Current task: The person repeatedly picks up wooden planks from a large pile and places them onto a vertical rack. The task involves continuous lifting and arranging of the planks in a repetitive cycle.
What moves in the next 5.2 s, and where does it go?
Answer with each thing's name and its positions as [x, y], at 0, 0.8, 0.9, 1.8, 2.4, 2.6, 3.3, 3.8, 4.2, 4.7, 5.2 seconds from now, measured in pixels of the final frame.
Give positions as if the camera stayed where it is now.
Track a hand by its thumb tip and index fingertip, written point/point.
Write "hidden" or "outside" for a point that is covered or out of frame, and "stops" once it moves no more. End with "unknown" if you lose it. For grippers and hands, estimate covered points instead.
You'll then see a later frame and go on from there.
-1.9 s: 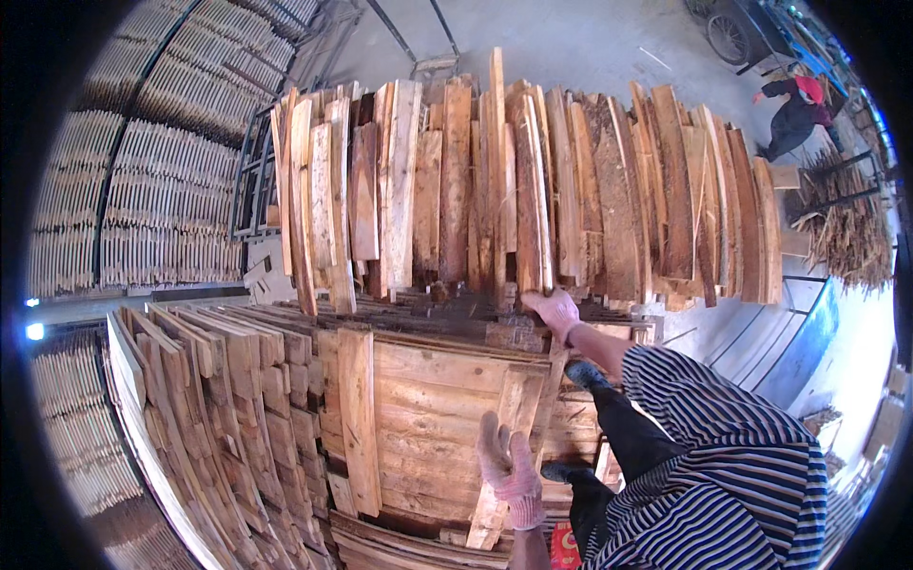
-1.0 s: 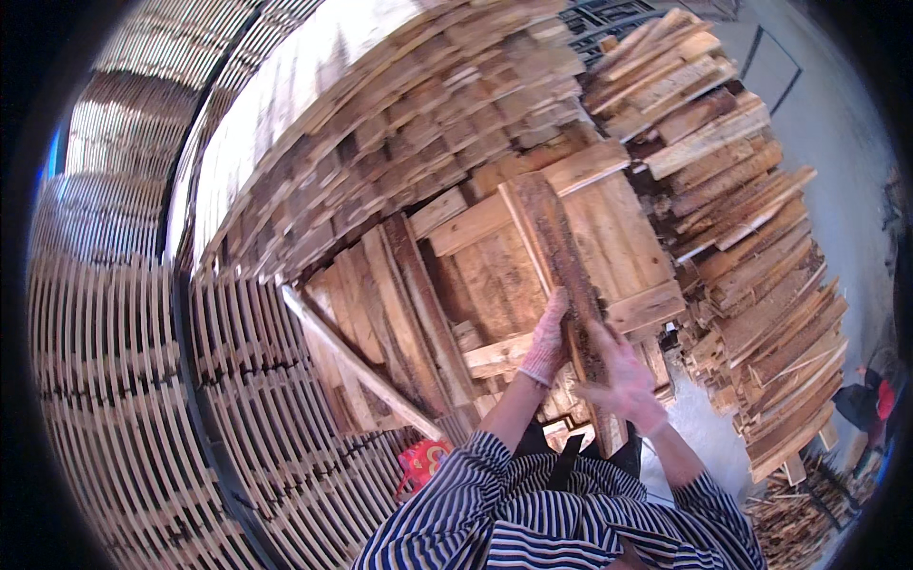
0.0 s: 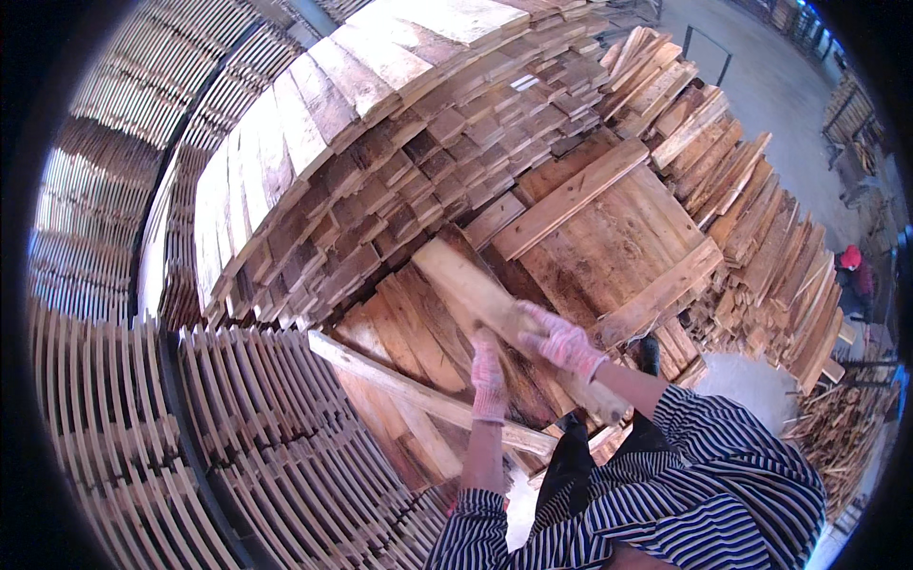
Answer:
pale wooden plank: [506, 321] [527, 303] [527, 303] [527, 303] hidden hidden hidden hidden hidden hidden hidden
long white and dark red plank: [428, 396] [433, 392] [398, 411] hidden hidden hidden [426, 396] [426, 396] [441, 383] [430, 390] [411, 285]
wide rough brown plank: [788, 224] [788, 224] [788, 224] [788, 224] [798, 221] [800, 232] [581, 281] [506, 292] [532, 300] stops
light tan plank: hidden hidden hidden hidden [794, 232] [776, 241] [570, 310] [507, 373] [554, 267] stops
left hand: [473, 334]/[482, 315] [412, 387]/[415, 380] [394, 414]/[407, 404] [653, 296]/[655, 288] [738, 274]/[738, 286] [755, 245]/[765, 270] [551, 294]/[566, 295] [457, 345]/[476, 343] [451, 357]/[400, 380] [424, 386]/[428, 378] [397, 321]/[415, 316]
right hand: [519, 339]/[518, 306] [479, 427]/[463, 386] [482, 443]/[450, 406] [739, 270]/[767, 271] [762, 266]/[770, 278] [781, 307]/[765, 303] [608, 338]/[599, 292] [508, 335]/[511, 295] [551, 280]/[558, 251] [503, 412]/[483, 365] [447, 263]/[421, 264]

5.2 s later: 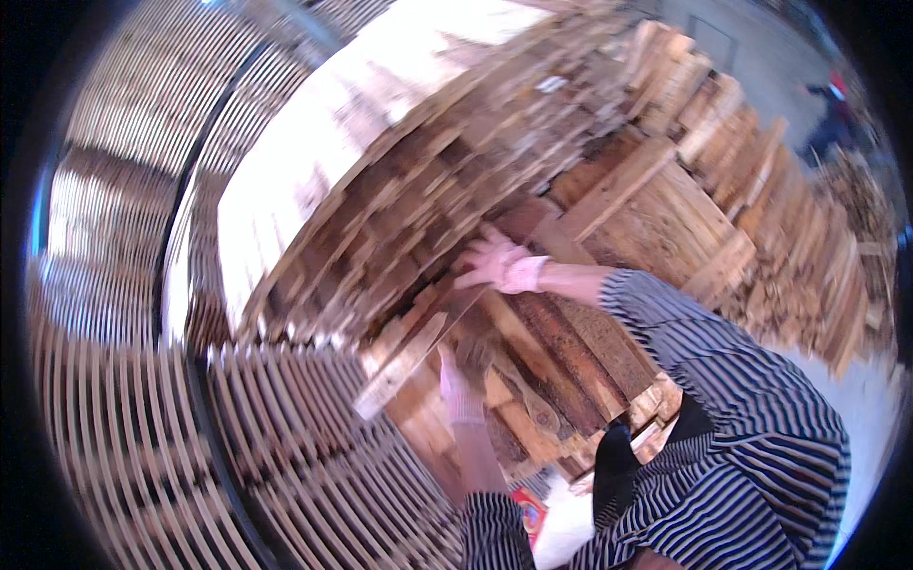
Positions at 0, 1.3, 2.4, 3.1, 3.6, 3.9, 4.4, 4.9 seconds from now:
long white and dark red plank: [449, 306] hidden [451, 305] [451, 305] [451, 305] [451, 305] [451, 305] [475, 280]
long golden plank: hidden [737, 164] [682, 236] [571, 384] [624, 307] [566, 385] [544, 422] [557, 413]
brown wooden plank: hidden hidden [742, 259] [604, 310] [602, 300] stops
left hand: [439, 343]/[455, 337] [740, 210]/[719, 185] [722, 222]/[716, 224] [529, 358]/[549, 336] [590, 310]/[554, 303] [536, 390]/[549, 375] [496, 456]/[514, 469] [445, 343]/[426, 307]
right hand: [485, 282]/[459, 285] [759, 333]/[758, 333] [748, 307]/[750, 252] [592, 344]/[586, 305] [643, 324]/[638, 274] [620, 400]/[580, 367] [565, 432]/[537, 422] [553, 421]/[537, 407]

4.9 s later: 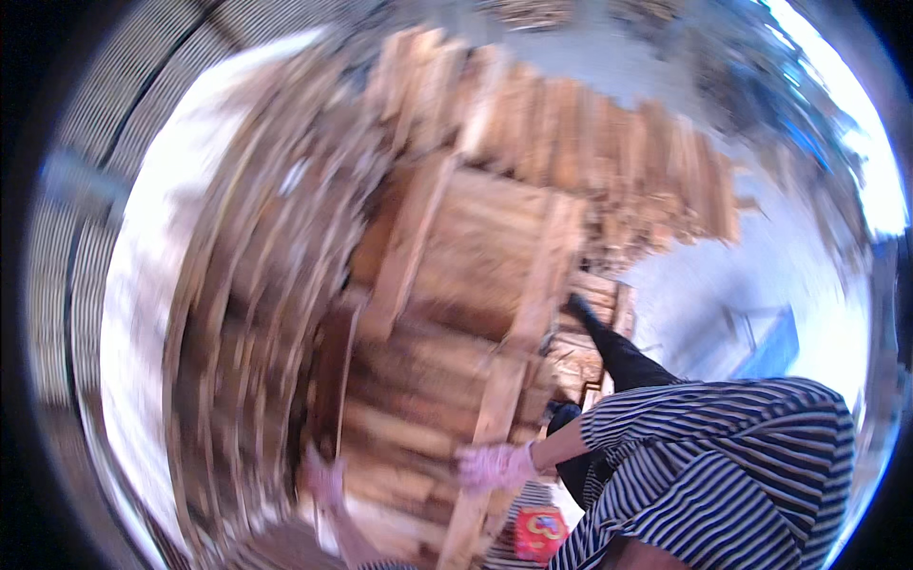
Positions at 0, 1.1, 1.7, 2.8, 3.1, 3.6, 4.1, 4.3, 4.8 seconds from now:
long white and dark red plank: [331, 392] hidden hidden [322, 427] stops
long golden plank: [485, 456] hidden hidden [468, 502] stops
tan wooden plank: hidden hidden hidden [519, 222] [487, 324] [443, 318] [420, 317] [420, 317] hidden
wide tapered plank: hidden hidden hidden [546, 210] [511, 343] [492, 409] [462, 276] [456, 290] [457, 282]
yellowish plank: hidden hidden hidden [526, 256] [499, 369] [482, 369] [466, 369] [471, 370] [460, 359]
dark grey-brown plank: hidden [570, 132] [586, 114] [465, 240] [452, 377] [421, 444] [412, 389] [412, 387] [428, 386]
left hand: [345, 463]/[308, 441] [601, 175]/[570, 169] [592, 142]/[566, 145] [538, 234]/[527, 231] [475, 366]/[475, 348] [439, 430]/[444, 407] [437, 374]/[439, 358] [431, 371]/[436, 357] [434, 371]/[442, 351]
right hand: [481, 481]/[458, 480] [567, 215]/[565, 212] [591, 141]/[577, 148] [598, 272]/[566, 218] [543, 344]/[511, 290] [456, 346]/[441, 309] [468, 312]/[455, 274] [453, 304]/[434, 277] [492, 376]/[461, 332]

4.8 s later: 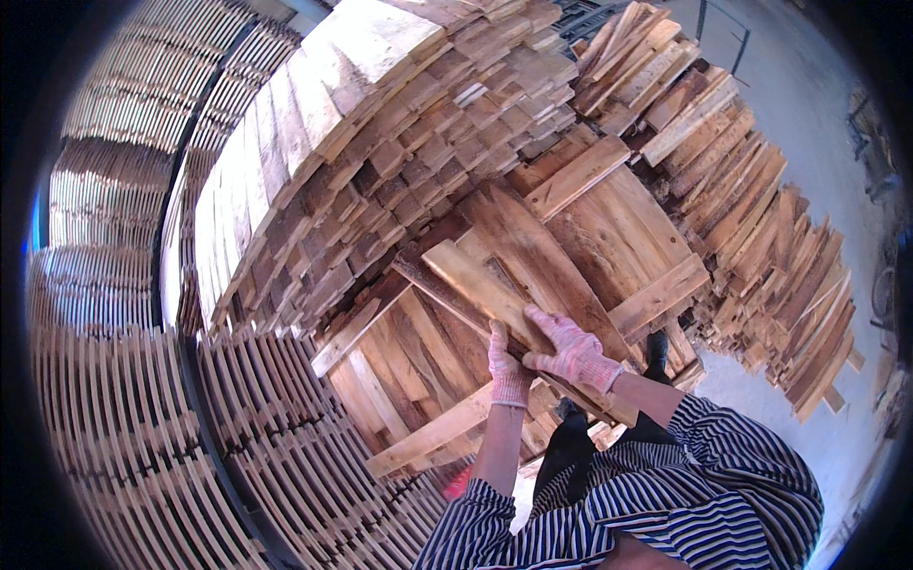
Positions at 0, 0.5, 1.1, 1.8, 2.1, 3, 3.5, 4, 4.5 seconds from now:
yellowish plank: [521, 325] [525, 274] [527, 283] stops
dark grey-brown plank: [482, 325] [488, 357] [550, 257] [556, 264] [559, 277] hidden hidden hidden hidden
smooth orange plank: hidden hidden hidden hidden hidden [822, 292] [827, 284] [793, 289] [773, 240]
orange-tan plank: hidden hidden hidden hidden hidden hidden [780, 197] [753, 190] [788, 206]
left hand: [494, 319]/[515, 307] [472, 339]/[493, 323] [554, 301]/[516, 280] [554, 302]/[511, 268] [561, 261]/[545, 222] [559, 261]/[547, 225] [728, 271]/[715, 233] [716, 266]/[699, 228] [759, 278]/[735, 262]
right hand: [530, 358]/[538, 306] [521, 295]/[532, 261] [560, 290]/[568, 247] [560, 272]/[561, 240] [640, 361]/[653, 352] [773, 311]/[799, 328] [813, 315]/[810, 314] [773, 309]/[771, 306] [771, 253]/[767, 261]

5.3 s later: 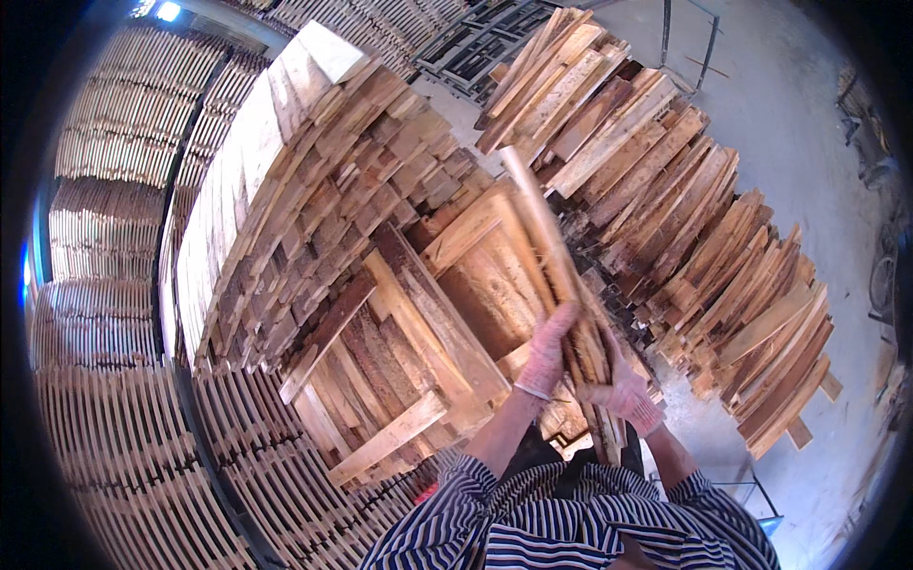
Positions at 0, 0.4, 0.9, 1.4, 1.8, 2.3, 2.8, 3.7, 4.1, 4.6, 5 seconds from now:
smooth orange plank: [564, 278] [473, 321] [463, 284] [475, 280] [486, 278] [486, 278] [486, 278] [486, 278] hidden hidden hidden
orange-tan plank: [549, 306] [436, 350] [415, 358] [422, 292] [469, 290] hidden hidden [475, 284] hidden hidden hidden
pale broad plank: [613, 138] [613, 138] [613, 138] [613, 138] [613, 138] [621, 133] [672, 137] [596, 265] [478, 270] stops
peach wooden plank: hidden hidden hidden hidden hidden [607, 123] [656, 139] [581, 273] [468, 345] [500, 248] [510, 257]
left hand: [573, 303]/[579, 298] [442, 314]/[459, 303] [407, 323]/[430, 313] [438, 317]/[420, 297] [466, 276]/[443, 260] [536, 165]/[548, 174] [651, 198]/[658, 207] [599, 257]/[612, 266] [429, 309]/[453, 304] [489, 294]/[459, 266] [537, 244]/[505, 206]
right hand: [579, 391]/[602, 321] [481, 381]/[495, 327] [481, 328]/[476, 302] [440, 335]/[446, 292] [472, 297]/[480, 270] [654, 317]/[655, 303] [685, 182]/[654, 187] [610, 377]/[636, 330] [498, 326]/[507, 287] [501, 285]/[518, 246] [519, 287]/[518, 252]

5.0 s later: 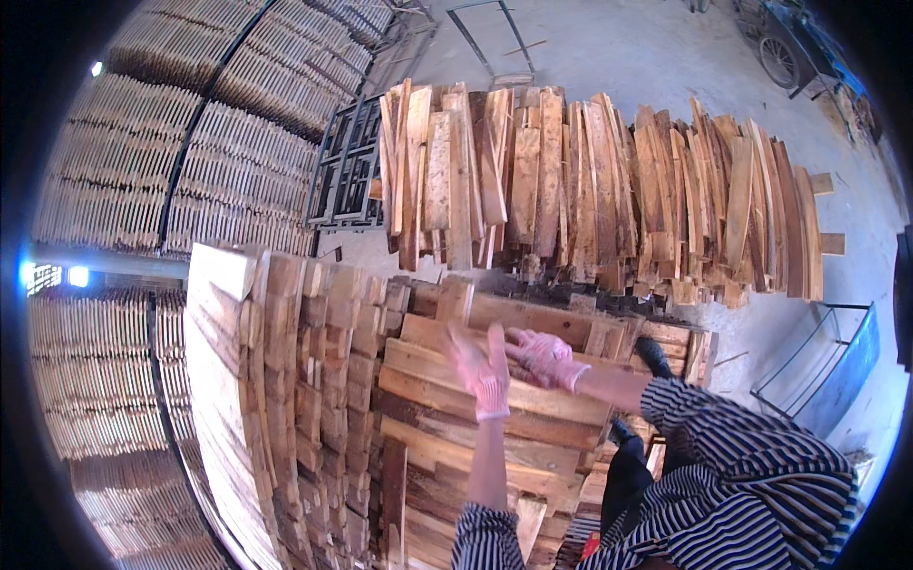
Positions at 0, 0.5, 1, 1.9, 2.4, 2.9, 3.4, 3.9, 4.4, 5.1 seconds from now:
reddish wooden plank: hidden [481, 179] [493, 165] [495, 328] [472, 359] [472, 359] [472, 359] [472, 359] [472, 359] hidden
pale narrow plank: hidden [456, 165] [465, 148] [551, 405] [506, 393] [509, 324] hidden hidden hidden hidden
light golden plank: hidden hidden hidden [406, 180] [406, 180] [406, 180] [401, 183] [480, 286] [492, 323] [542, 336]
left hand: [504, 326]/[454, 316] [484, 239]/[424, 233] [508, 221]/[478, 223] [477, 401]/[491, 373] [463, 400]/[460, 391] [455, 269]/[413, 271] [432, 268]/[410, 254] [587, 368]/[549, 346] [509, 375]/[466, 369] [487, 313]/[474, 301]
right hand: [520, 369]/[495, 343] [511, 392]/[490, 355] [564, 228]/[558, 205] [529, 375]/[508, 316] [511, 425]/[490, 378] [516, 328]/[494, 312] [499, 344]/[489, 321] [518, 328]/[499, 266] [510, 333]/[496, 310] [611, 318]/[613, 308]

